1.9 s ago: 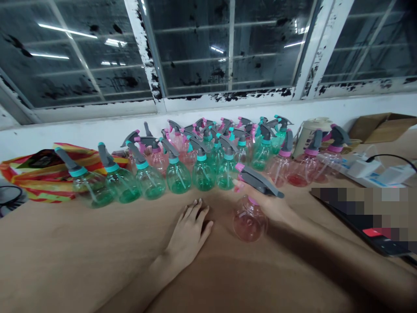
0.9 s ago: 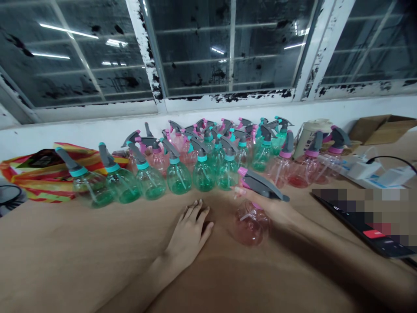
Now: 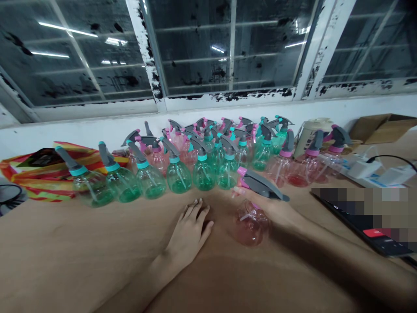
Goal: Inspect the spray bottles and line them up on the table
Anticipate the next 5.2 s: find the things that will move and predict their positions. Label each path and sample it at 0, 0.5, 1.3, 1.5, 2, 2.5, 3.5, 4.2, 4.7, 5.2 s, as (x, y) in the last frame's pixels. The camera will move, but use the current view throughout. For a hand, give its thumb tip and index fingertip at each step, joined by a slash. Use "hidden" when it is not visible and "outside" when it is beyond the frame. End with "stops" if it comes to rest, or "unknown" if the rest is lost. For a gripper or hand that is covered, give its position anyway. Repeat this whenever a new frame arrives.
pink spray bottle with grey head: (251, 214) (253, 214) (253, 215) (252, 217) (248, 226) (257, 183) (252, 165) stops
pink spray bottle with grey head: (281, 165) (281, 165) (281, 165) (281, 165) (281, 165) (281, 165) (281, 165) (279, 202) (274, 236) (241, 232)
right hand: (238, 192)/(237, 194) (238, 192)/(231, 184) (237, 191)/(235, 190) (237, 196)/(236, 194) (247, 221)/(244, 204) (256, 177)/(264, 173) (281, 158)/(297, 153) (280, 200)/(282, 178) (272, 200)/(263, 181) (231, 196)/(222, 196)

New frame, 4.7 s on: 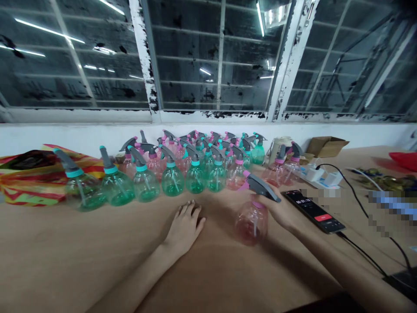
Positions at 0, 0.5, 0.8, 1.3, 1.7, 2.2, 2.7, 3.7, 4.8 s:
pink spray bottle with grey head: (253, 214) (230, 209) (222, 202) (223, 198) (223, 197) (226, 196) stops
right hand: (252, 193)/(246, 180) (222, 191)/(214, 193) (210, 185)/(210, 190) (210, 188)/(205, 188) (211, 190)/(211, 190) (212, 188)/(209, 187) (213, 187)/(213, 189) stops

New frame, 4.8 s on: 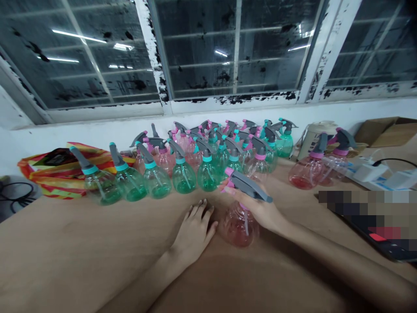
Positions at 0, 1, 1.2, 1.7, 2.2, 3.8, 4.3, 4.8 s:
pink spray bottle with grey head: (240, 216) (240, 222) (240, 224) (298, 189) (280, 167) stops
pink spray bottle with grey head: (308, 167) (308, 167) (308, 167) (308, 167) (308, 167) (268, 216) (259, 223) (240, 226)
right hand: (227, 190)/(228, 194) (227, 214)/(227, 199) (234, 220)/(233, 197) (292, 183)/(304, 182) (277, 161)/(286, 156) (278, 207)/(268, 185) (250, 210)/(250, 199) (227, 203)/(224, 202)

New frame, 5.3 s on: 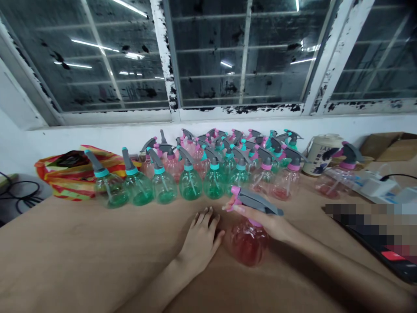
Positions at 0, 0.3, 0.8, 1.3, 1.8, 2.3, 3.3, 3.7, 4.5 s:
right hand: (236, 209)/(231, 207) (236, 212)/(228, 202) (238, 210)/(238, 214) (238, 209)/(230, 204) (239, 206)/(237, 210) (238, 209)/(234, 209) (239, 207)/(236, 208) (238, 207)/(240, 212) unknown

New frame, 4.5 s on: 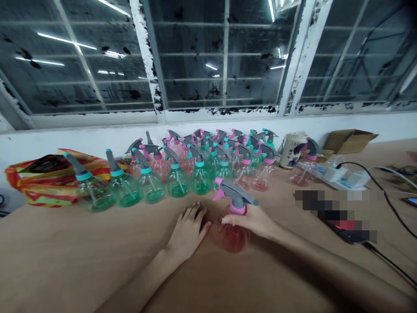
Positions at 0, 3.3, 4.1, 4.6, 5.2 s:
pink spray bottle with grey head: (305, 167) hidden (219, 239) (221, 235) (225, 236)

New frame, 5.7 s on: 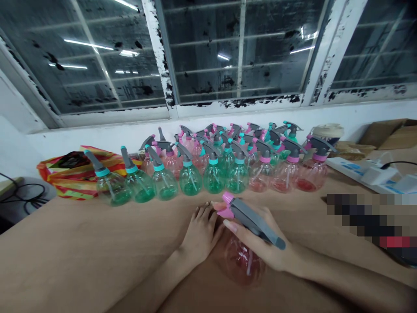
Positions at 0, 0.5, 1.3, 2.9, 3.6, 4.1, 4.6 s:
right hand: (230, 224)/(224, 224) (229, 223)/(234, 229) (230, 223)/(226, 221) (231, 229)/(225, 220) (233, 227)/(224, 217) stops

